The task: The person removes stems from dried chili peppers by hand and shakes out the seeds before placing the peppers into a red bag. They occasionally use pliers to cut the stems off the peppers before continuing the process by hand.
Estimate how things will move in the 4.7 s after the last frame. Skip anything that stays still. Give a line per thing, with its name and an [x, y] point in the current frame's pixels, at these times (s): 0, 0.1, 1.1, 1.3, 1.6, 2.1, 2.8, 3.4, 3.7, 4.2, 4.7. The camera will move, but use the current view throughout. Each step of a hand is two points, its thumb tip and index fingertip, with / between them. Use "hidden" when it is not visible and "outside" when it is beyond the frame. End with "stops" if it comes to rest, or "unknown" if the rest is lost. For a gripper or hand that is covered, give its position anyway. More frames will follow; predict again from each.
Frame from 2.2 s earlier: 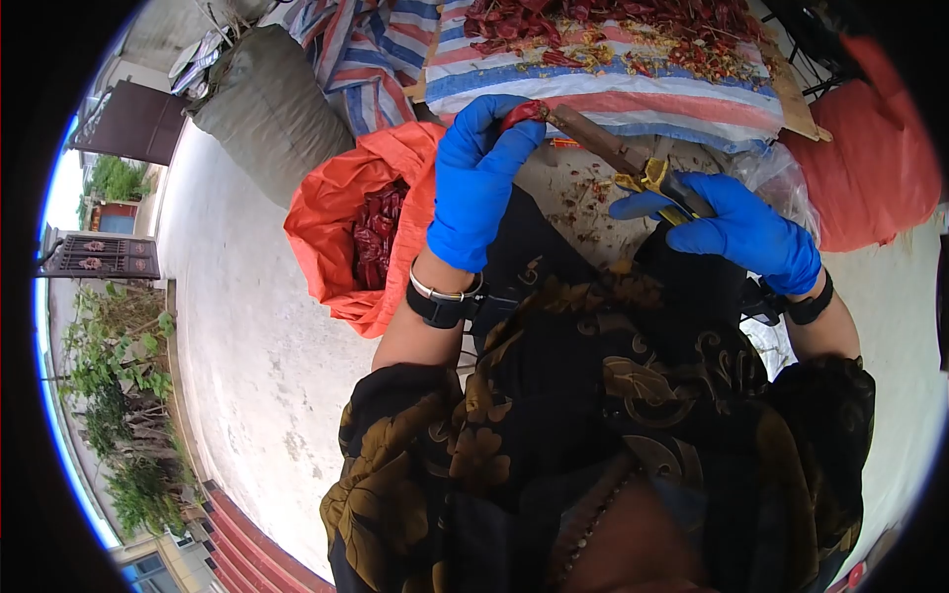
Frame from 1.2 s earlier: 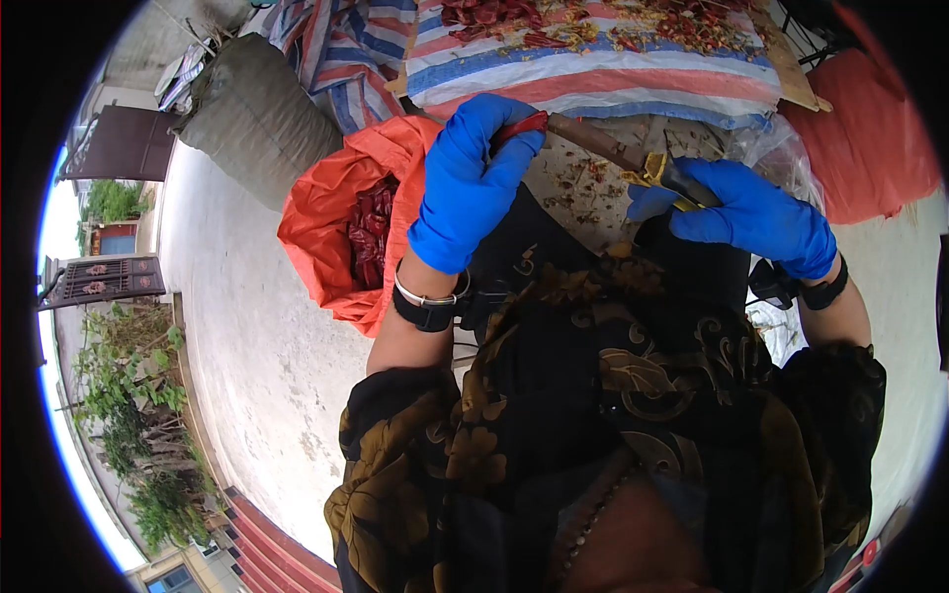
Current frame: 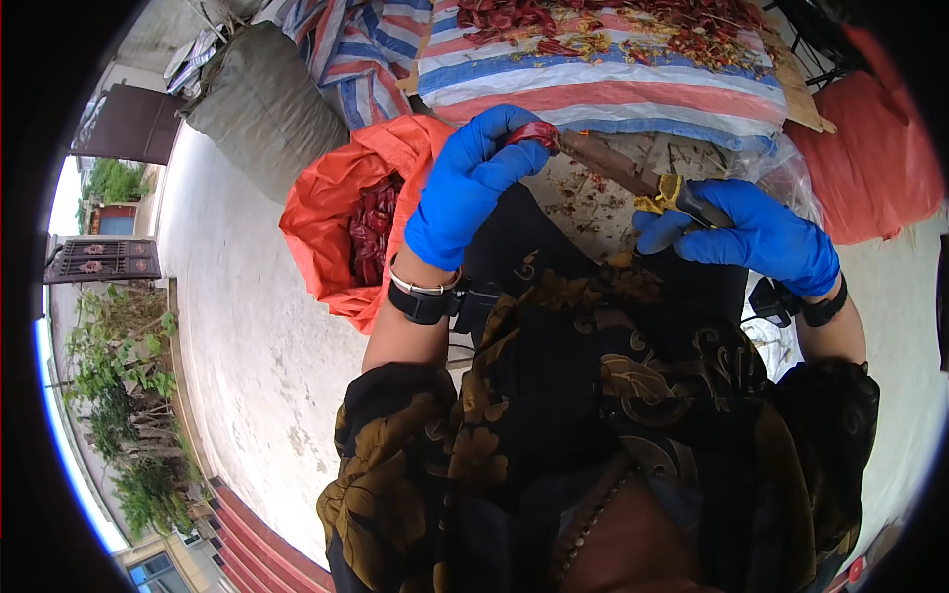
yellow-handled pliers: [647, 187] [646, 186] [770, 84] [784, 79] [773, 59] [762, 62] stops
dried red chili pepper: [534, 135] [535, 138] [475, 108] [436, 105] [362, 145] hidden hidden hidden hidden hidden hidden
left hand: [531, 153]/[538, 126] [540, 157]/[542, 129] [476, 122]/[483, 106] [434, 120]/[442, 106] [365, 152]/[367, 143] [320, 205]/[321, 203] [132, 235]/[151, 174] outside [584, 15]/outside outside [512, 2]/[526, 4]
right hand: [686, 254]/[659, 232] [684, 253]/[660, 231] [766, 109]/[763, 107] [780, 103]/[772, 98] [773, 65]/[769, 71] [759, 70]/[757, 70] [772, 36]/[793, 113] [680, 33]/[628, 17] [635, 32]/[605, 14] [607, 1]/outside [563, 12]/outside

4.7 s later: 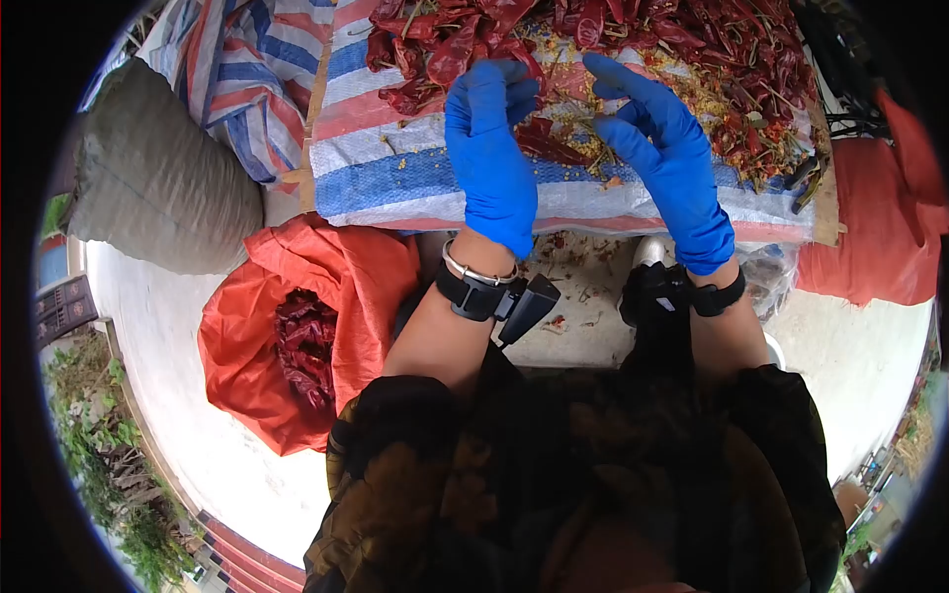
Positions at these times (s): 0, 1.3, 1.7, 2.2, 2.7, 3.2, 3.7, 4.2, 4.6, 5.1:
yellow-handled pliers: [813, 168] [813, 168] [813, 168] [813, 168] [813, 170] [835, 185] [737, 116] [637, 129] [628, 165] [616, 171]
dried red chili pepper: [546, 144] [606, 107] [587, 87] [553, 73] [569, 75] [555, 81] [559, 85] [535, 91] [542, 98] [542, 101]
left hand: [486, 74]/[512, 68] [615, 108]/[617, 97] [603, 85]/[606, 78] [576, 72]/[582, 69] [553, 47]/[591, 62] [529, 45]/[579, 71] [528, 52]/[557, 74] [510, 54]/[535, 73] [527, 65]/[543, 87] [533, 70]/[536, 89]
right hand: [602, 133]/[597, 77] [635, 78]/[616, 74] [640, 59]/[624, 56] [733, 71]/[744, 63] [811, 180]/[819, 181] [837, 192]/[833, 187] [736, 137]/[712, 160] [627, 185]/[599, 168] [632, 216]/[620, 198] [623, 220]/[612, 220]

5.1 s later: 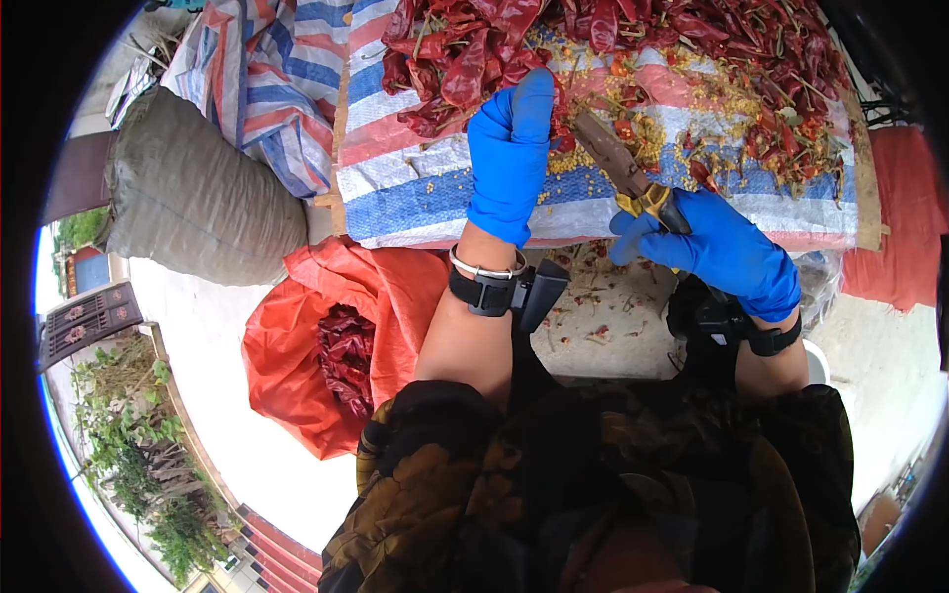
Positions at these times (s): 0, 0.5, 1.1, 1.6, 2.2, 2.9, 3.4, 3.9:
yellow-handled pliers: [636, 188] [637, 191] [632, 191] [632, 203] [803, 102] [859, 153] [847, 157] [847, 157]
dried red chili pepper: [558, 116] [554, 118] [550, 122] [534, 135] [517, 107] [531, 85] [542, 68] [558, 76]
left hand: [537, 86]/[546, 105] [581, 96]/[573, 121] [541, 79]/[549, 109] [522, 93]/[534, 120] [483, 62]/[524, 130] [535, 68]/[534, 104] [564, 69]/[553, 106] [585, 79]/[573, 114]
right hand: [645, 242]/[635, 240] [645, 248]/[655, 238] [644, 236]/[648, 254] [680, 231]/[689, 276] [795, 132]/[764, 128] [840, 157]/[849, 170] [812, 107]/[818, 79] [776, 111]/[770, 88]

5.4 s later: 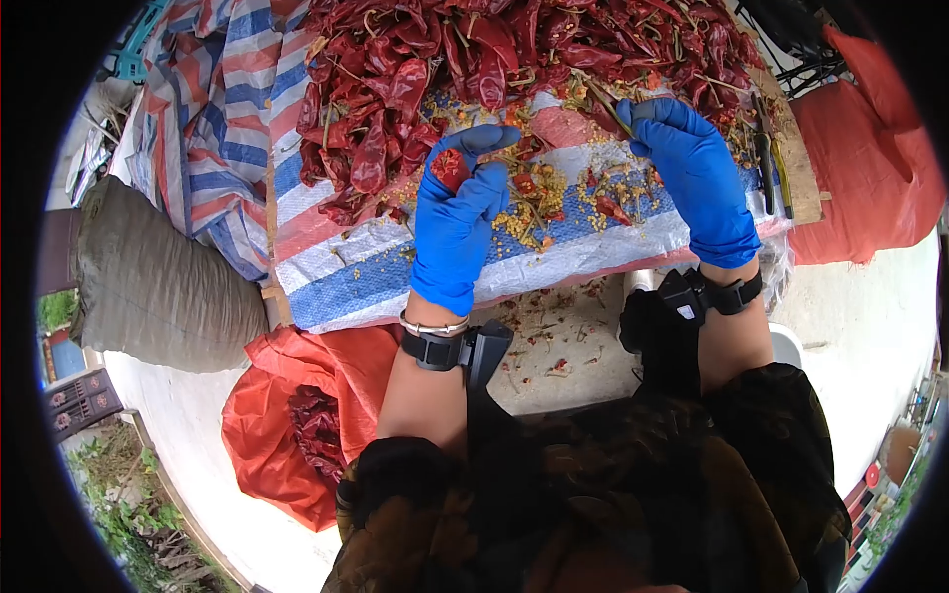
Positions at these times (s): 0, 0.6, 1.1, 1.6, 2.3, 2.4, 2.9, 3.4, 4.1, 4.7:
dried red chili pepper: [449, 168] [511, 182] [518, 179] [503, 177] [528, 178] [498, 190] [502, 158] [502, 161] [496, 159] [498, 167]
dried red chili pepper: [601, 111] [543, 179] [554, 198] [555, 189] [574, 192] [537, 237] [533, 209] [539, 212] [531, 205] [538, 223]
long chili stem: [605, 98] [563, 160] [623, 224] [631, 200] [658, 209] [741, 142] hidden hidden hidden hidden
left hand: [487, 162]/[493, 142] [553, 194]/[539, 155] [564, 196]/[551, 172] [535, 191]/[539, 170] [535, 191]/[549, 169] [511, 201]/[521, 184] [506, 162]/[523, 146] [520, 165]/[536, 148] [515, 164]/[530, 141] [536, 168]/[553, 151]
right hand: [646, 127]/[636, 113] [557, 185]/[549, 116] [575, 175]/[569, 175] [594, 167]/[570, 168] [622, 157]/[612, 170] [722, 108]/[716, 116] [725, 105]/[744, 86] [671, 117]/[660, 91] [730, 127]/[726, 96] [622, 146]/[615, 95]

